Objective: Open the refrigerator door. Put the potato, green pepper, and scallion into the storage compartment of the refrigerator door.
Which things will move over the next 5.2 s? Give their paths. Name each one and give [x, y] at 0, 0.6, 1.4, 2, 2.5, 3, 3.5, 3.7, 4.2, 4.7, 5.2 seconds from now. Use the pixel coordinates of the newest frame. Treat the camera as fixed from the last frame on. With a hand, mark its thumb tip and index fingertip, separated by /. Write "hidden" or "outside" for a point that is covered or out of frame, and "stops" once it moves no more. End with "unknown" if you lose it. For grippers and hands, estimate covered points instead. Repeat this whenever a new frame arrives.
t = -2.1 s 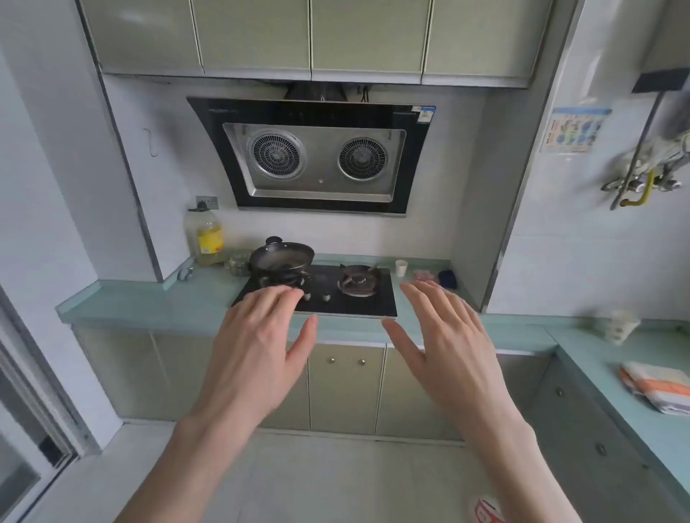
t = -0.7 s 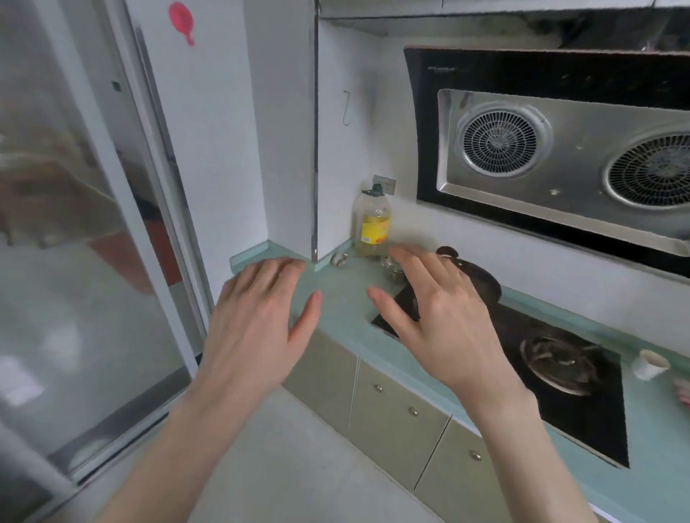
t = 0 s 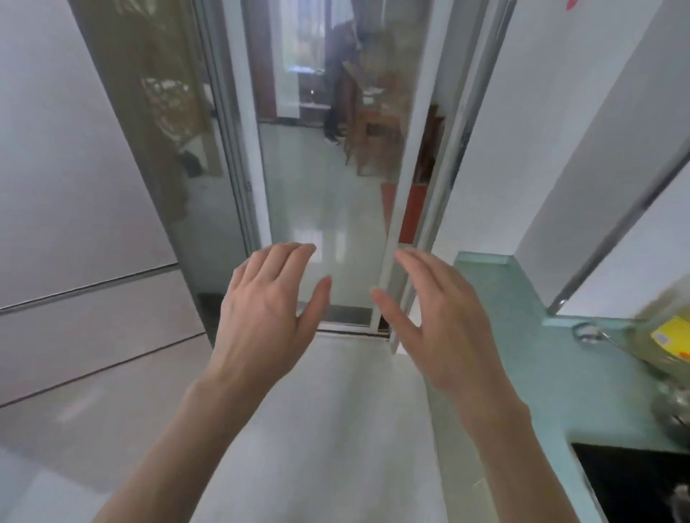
beige upper refrigerator door: [65, 151] [65, 151] [65, 151] [65, 151] outside outside outside outside outside outside [10, 121]
left hand: [320, 279]/[308, 254] outside outside outside outside outside outside outside outside outside outside
right hand: [381, 287]/[400, 251] [64, 299]/[98, 250] outside outside outside outside outside outside outside outside outside

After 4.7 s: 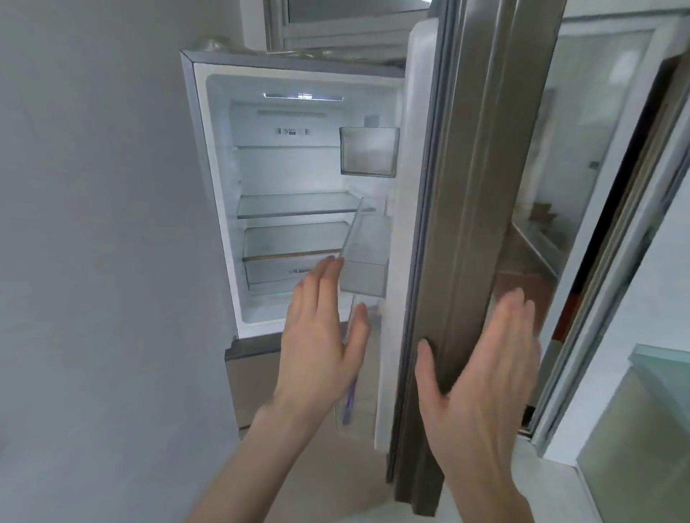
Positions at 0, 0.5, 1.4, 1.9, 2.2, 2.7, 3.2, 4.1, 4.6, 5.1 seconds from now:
beige upper refrigerator door: [442, 248] [489, 229] [514, 208] [514, 208] [514, 208] [514, 208] hidden hidden hidden hidden
left hand: [355, 304]/[342, 262] [396, 307]/[428, 264] [518, 277]/[536, 235] [548, 263]/[558, 227] [546, 262]/[554, 233] [619, 387]/[655, 372] outside unknown
right hand: [429, 345]/[509, 300] [436, 316]/[454, 263] [578, 279]/[605, 248] [601, 269]/[624, 238] [583, 272]/[628, 243] [662, 451]/outside unknown

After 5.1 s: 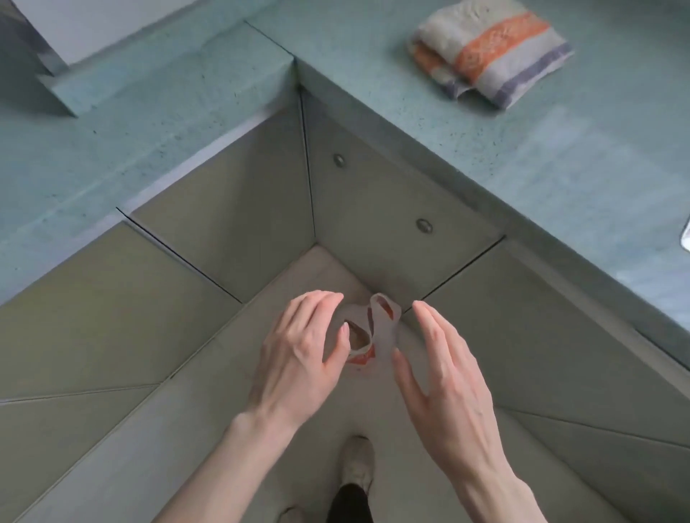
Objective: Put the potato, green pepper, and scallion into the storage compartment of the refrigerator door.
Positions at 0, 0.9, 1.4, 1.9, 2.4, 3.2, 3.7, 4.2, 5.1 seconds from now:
long green scallion stalk: hidden hidden hidden [340, 360] [340, 360] hidden hidden [359, 353] [361, 357]
left hand: [341, 325]/[337, 298] [348, 340]/[354, 335] [332, 323]/[340, 311] [343, 352]/[346, 325] [344, 363]/[346, 348] [345, 352]/[353, 344] [337, 347]/[351, 337] [343, 343]/[353, 332] [351, 348]/[363, 341]
right hand: [398, 355]/[418, 303] [372, 321]/[365, 306] [385, 349]/[389, 327] [366, 357]/[377, 338] [357, 356]/[362, 355] [374, 338]/[370, 337] [383, 339]/[382, 331] [402, 346]/[402, 329] [382, 339]/[386, 328]

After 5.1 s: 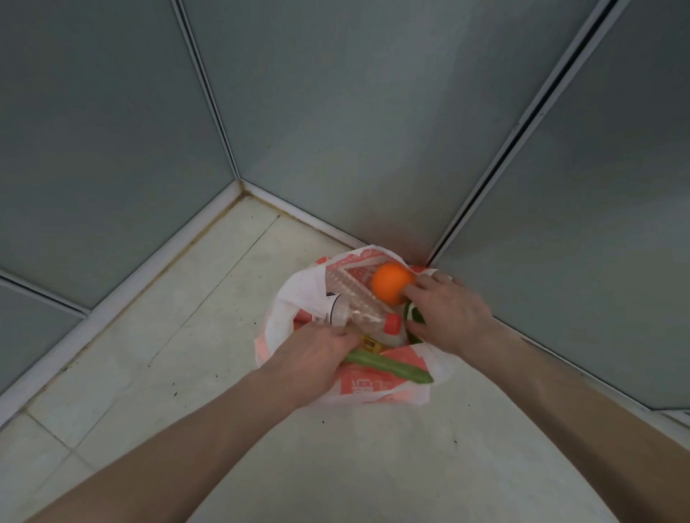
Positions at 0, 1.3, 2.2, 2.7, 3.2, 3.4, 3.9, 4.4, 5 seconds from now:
green bell pepper: [415, 321] [431, 302] hidden hidden hidden hidden hidden hidden hidden
left hand: [342, 353]/[364, 332] [375, 360]/[381, 313] unknown
right hand: [404, 318]/[405, 296] [407, 322]/[441, 282] unknown

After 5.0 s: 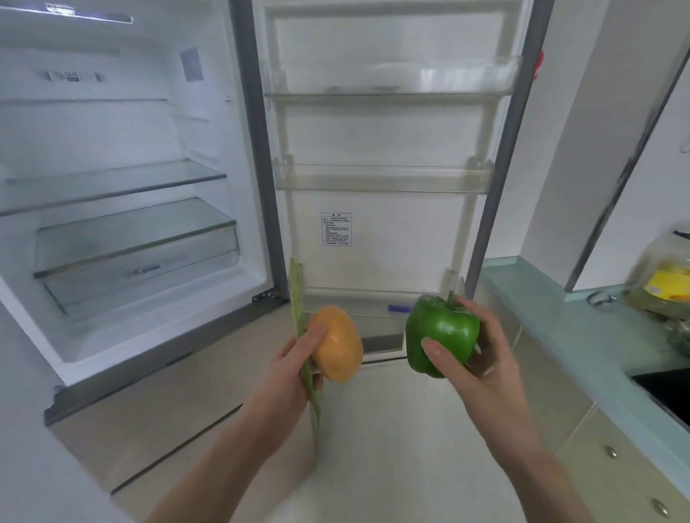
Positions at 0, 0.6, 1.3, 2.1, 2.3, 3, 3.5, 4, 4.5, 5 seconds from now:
yellow potato: [335, 344] [333, 266] [325, 261] [327, 272] stops
green bell pepper: [442, 335] [392, 254] [368, 258] [355, 280] [354, 280] [354, 285] [354, 285] [354, 285] [354, 285] hidden
long green scallion stalk: [303, 340] [330, 231] [322, 226] [321, 248] [321, 244] [332, 218] [371, 231] [380, 246] [369, 239] [369, 239]
left hand: [330, 324]/[333, 328] [331, 258]/[327, 263] [334, 244]/[315, 258] [333, 269]/[309, 275] [336, 266]/[310, 275] [348, 246]/[334, 247] [347, 257]/[350, 252] [356, 266]/[358, 259] [348, 255]/[345, 247] [372, 271]/[365, 257]
right hand: [427, 354]/[449, 300] [383, 259]/[398, 223] [356, 262]/[368, 237] [344, 285]/[352, 261] [343, 285]/[353, 261] [356, 253]/[354, 239] [398, 267]/[393, 260] [403, 281]/[399, 273] [388, 265]/[391, 252] [410, 287]/[430, 272]

